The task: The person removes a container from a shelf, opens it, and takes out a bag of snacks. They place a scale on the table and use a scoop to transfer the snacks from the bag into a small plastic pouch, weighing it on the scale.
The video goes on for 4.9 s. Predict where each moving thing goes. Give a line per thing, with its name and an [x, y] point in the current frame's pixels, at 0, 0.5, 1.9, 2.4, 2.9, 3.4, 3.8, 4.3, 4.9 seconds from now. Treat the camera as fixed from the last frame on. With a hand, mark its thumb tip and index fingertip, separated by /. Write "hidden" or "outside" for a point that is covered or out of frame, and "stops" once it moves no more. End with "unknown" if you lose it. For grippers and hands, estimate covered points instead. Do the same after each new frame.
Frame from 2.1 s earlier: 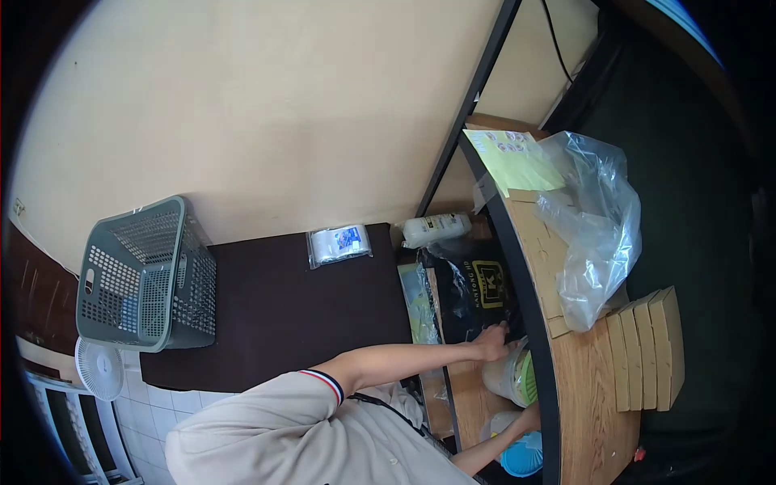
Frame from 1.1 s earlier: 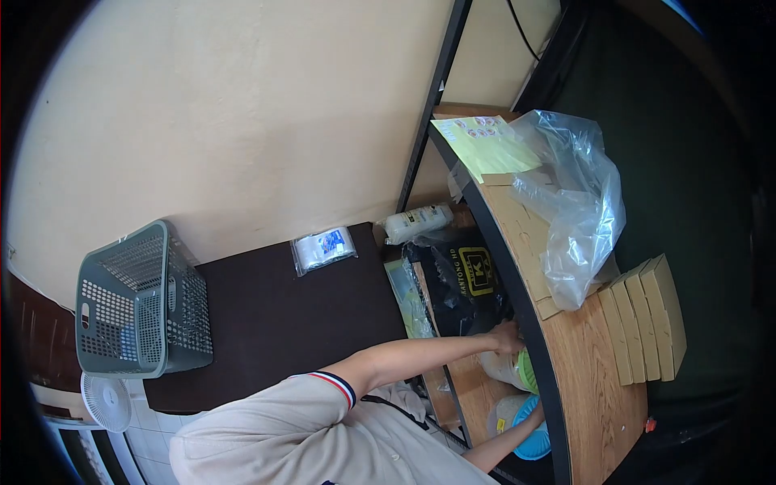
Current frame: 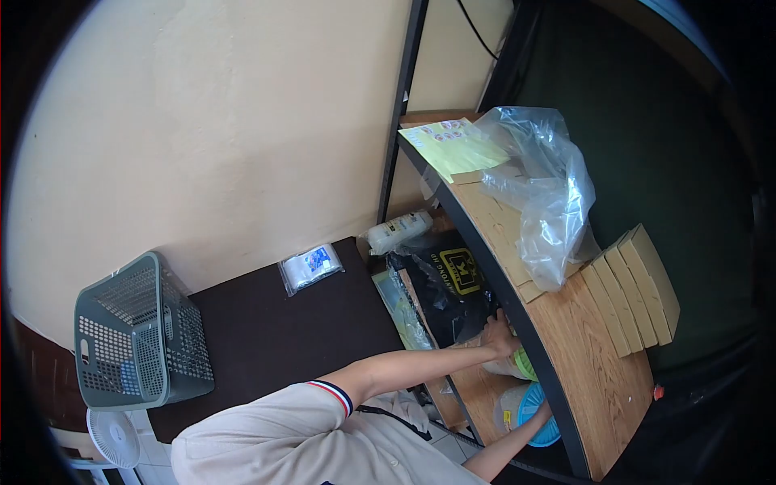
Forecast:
translucent plastic container: [504, 363] [499, 358] [278, 367] [274, 377] [280, 370] [272, 367] stops
round green lid: [525, 363] [521, 358] [283, 358] [295, 357] [372, 322] [341, 332] stops
left hand: [522, 341]/[504, 315] [520, 336]/[502, 326] [260, 385]/[254, 373] [251, 389]/[254, 391] [239, 388]/[244, 393] [249, 366]/[252, 374] [267, 375]/[271, 381] [252, 372]/[249, 368] [247, 363]/[248, 360]
right hand: [539, 380]/[551, 378] [543, 363]/[554, 359] [293, 356]/[317, 336] [319, 337]/[321, 339] [404, 321]/[394, 322] [327, 346]/[330, 338] [276, 378]/[290, 381] [313, 357]/[315, 354] [289, 359]/[284, 362]

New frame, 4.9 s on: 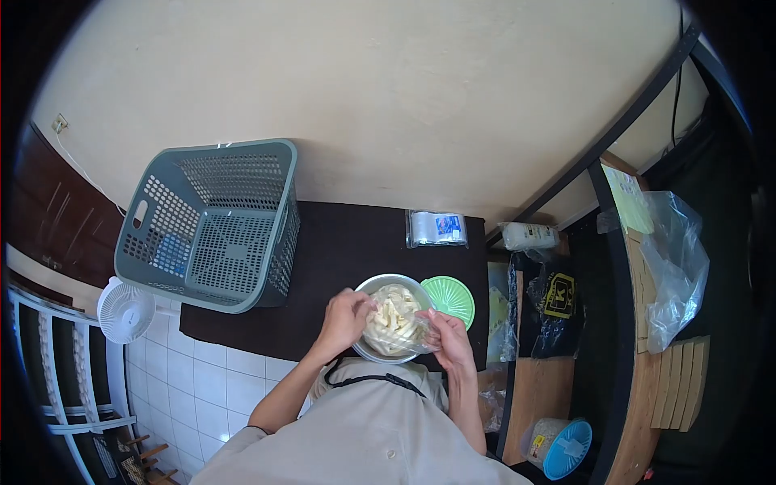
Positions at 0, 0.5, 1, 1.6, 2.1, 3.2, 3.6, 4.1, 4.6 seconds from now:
left hand: [375, 306]/[374, 302] [371, 306]/[375, 312] [389, 312]/[389, 293] [378, 303]/[378, 307] [376, 336]/[380, 339] [376, 313]/[377, 303] [383, 301]/[389, 292] [384, 290]/[386, 291] [389, 321]/[377, 327]
right hand: [425, 318]/[417, 319] [451, 304]/[443, 309] [426, 301]/[419, 310] [433, 331]/[448, 323] [431, 340]/[434, 337] [451, 317]/[451, 312] [443, 307]/[437, 302] [430, 297]/[433, 313] [434, 332]/[445, 334]

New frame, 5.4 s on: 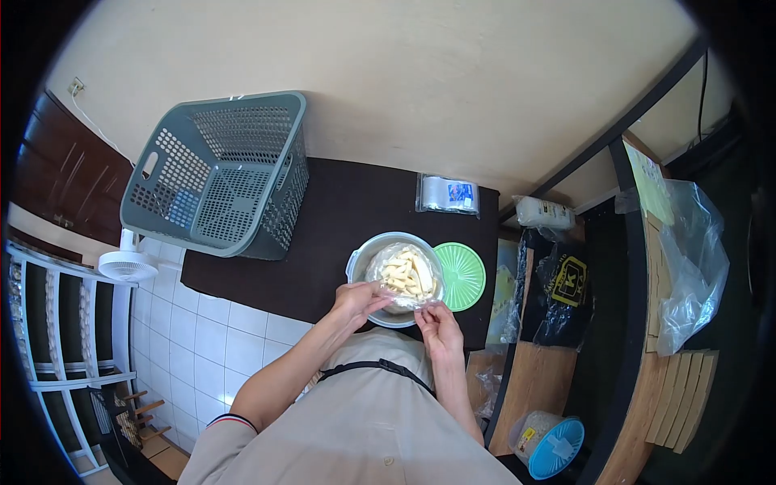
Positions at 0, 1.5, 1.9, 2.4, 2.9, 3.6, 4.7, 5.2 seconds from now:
translucent plastic container: [394, 279] [394, 279] [394, 279] [394, 279] [392, 278] [375, 182] [348, 188] [349, 182]
clear bag of snack sticks: [406, 275] [414, 275] [410, 275] [406, 271] [406, 273] [384, 175] [358, 176] [360, 174]
small plastic scoop: hidden hidden hidden hidden hidden hidden [565, 364] [402, 247]
left hand: [382, 286]/[383, 288] [409, 255]/[409, 248] [402, 239]/[402, 240] [386, 240]/[380, 237] [366, 299]/[357, 277] [347, 196]/[353, 182] [315, 188]/[314, 192] [349, 252]/[352, 253]
right hand: [431, 307]/[434, 299] [444, 258]/[449, 255] [436, 248]/[440, 240] [437, 264]/[449, 265] [434, 292]/[438, 288] [553, 336]/[551, 345] [548, 377]/[561, 380] [408, 258]/[415, 251]

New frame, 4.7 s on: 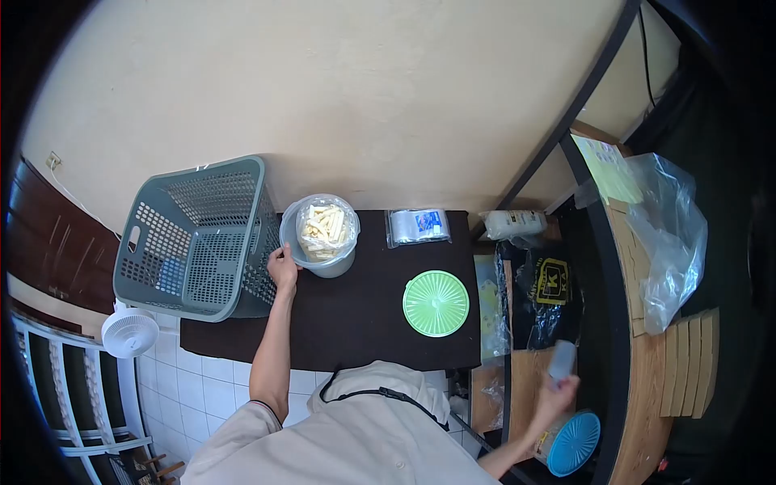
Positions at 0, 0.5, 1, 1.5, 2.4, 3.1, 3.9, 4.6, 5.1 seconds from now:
small plastic scoop: [561, 364] [380, 285] stops
pack of plastic pouches with blue label: [417, 226] [417, 226] [419, 224] [388, 258] [352, 332] [368, 334] [397, 332] [409, 329] [423, 254]
left hand: [288, 244]/[288, 248] [331, 299]/[334, 299] [355, 292]/[356, 294] [382, 260]/[394, 266] [355, 334]/[350, 337] [349, 339]/[339, 341] [391, 339]/[388, 342] [409, 339]/[404, 336] [334, 302]/[329, 309]
right hand: [546, 380]/[559, 380] [387, 295]/[392, 287] [403, 243]/[399, 227] [403, 279]/[395, 262] [356, 335]/[365, 330] [388, 336]/[391, 336] [412, 331]/[417, 338] [419, 334]/[417, 337] [429, 249]/[431, 251]

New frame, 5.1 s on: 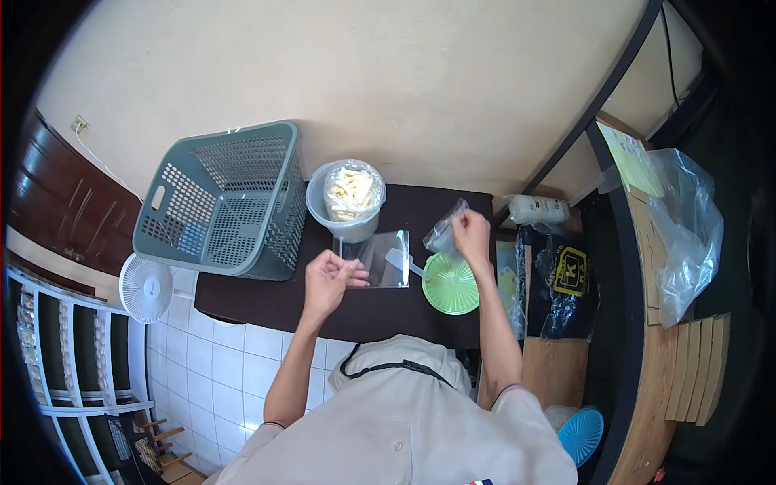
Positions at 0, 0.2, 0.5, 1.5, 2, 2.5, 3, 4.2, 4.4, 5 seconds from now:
pack of plastic pouches with blue label: [446, 229] [427, 204] [413, 203] stops
small clear plastic pouch: [373, 259] [376, 273] [366, 297] [379, 285] stops
black plastic bag with yellow logo: [560, 281] [560, 281] [560, 281] [560, 280] [592, 281] [594, 308] [585, 322] [506, 332] [506, 332] [537, 343]
white digital kitchen scale: hidden hidden hidden hidden [567, 296] [581, 297] [563, 307] [356, 284] [343, 283] [336, 278]
left hand: [356, 261]/[351, 267] [359, 276]/[354, 277] [353, 299]/[349, 292] [538, 309]/[536, 303] [574, 329]/[569, 328] [572, 309]/[570, 283] [562, 312]/[550, 301] [324, 277]/[338, 285] [311, 275]/[326, 285] [313, 280]/[309, 293]
right hand: [454, 220]/[455, 223] [420, 203]/[421, 201] [486, 247]/[503, 238] [545, 289]/[562, 282] [590, 301]/[604, 295] [594, 316]/[594, 314] [589, 335]/[591, 330] [349, 309]/[358, 286] [364, 319]/[387, 287] [520, 332]/[546, 318]

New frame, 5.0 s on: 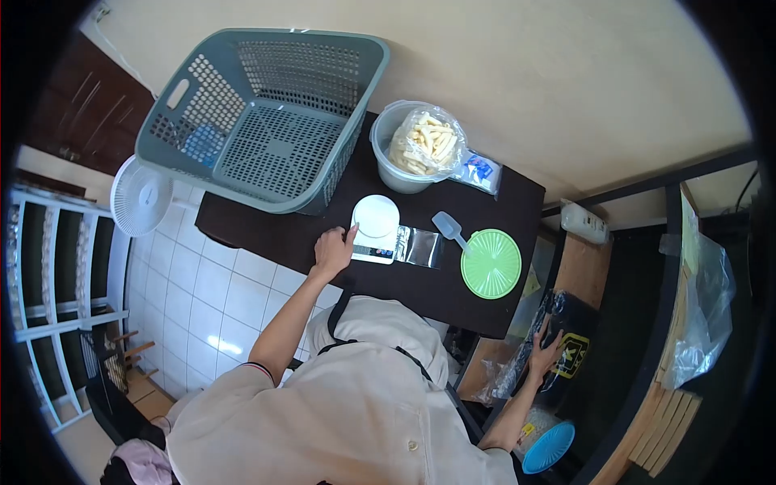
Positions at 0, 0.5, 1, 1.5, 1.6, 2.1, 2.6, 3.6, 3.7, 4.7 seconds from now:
small plastic scoop: [450, 228] [450, 228] [450, 229] [439, 245] [439, 253] [454, 255] [458, 251] [460, 253] [460, 253] [466, 250]
small clear plastic pouch: [418, 247] [418, 247] [418, 247] [417, 239] [418, 234] [426, 217] [440, 221] [446, 275] [444, 275] [449, 249]
left hand: [354, 227]/[343, 239] [383, 272]/[377, 265] [404, 265]/[401, 269] [425, 243]/[421, 254] [426, 239]/[423, 249] [434, 230]/[429, 220] [438, 223]/[434, 225] [439, 277]/[430, 276] [434, 275]/[427, 276] [453, 260]/[447, 260]
right hand: [538, 334]/[564, 330] [544, 343]/[557, 338] [465, 256]/[473, 244] [443, 264]/[442, 255] [441, 272]/[441, 263] [454, 269]/[458, 264] [455, 263]/[467, 250] [439, 284]/[447, 269] [436, 285]/[447, 268] [451, 273]/[452, 259]

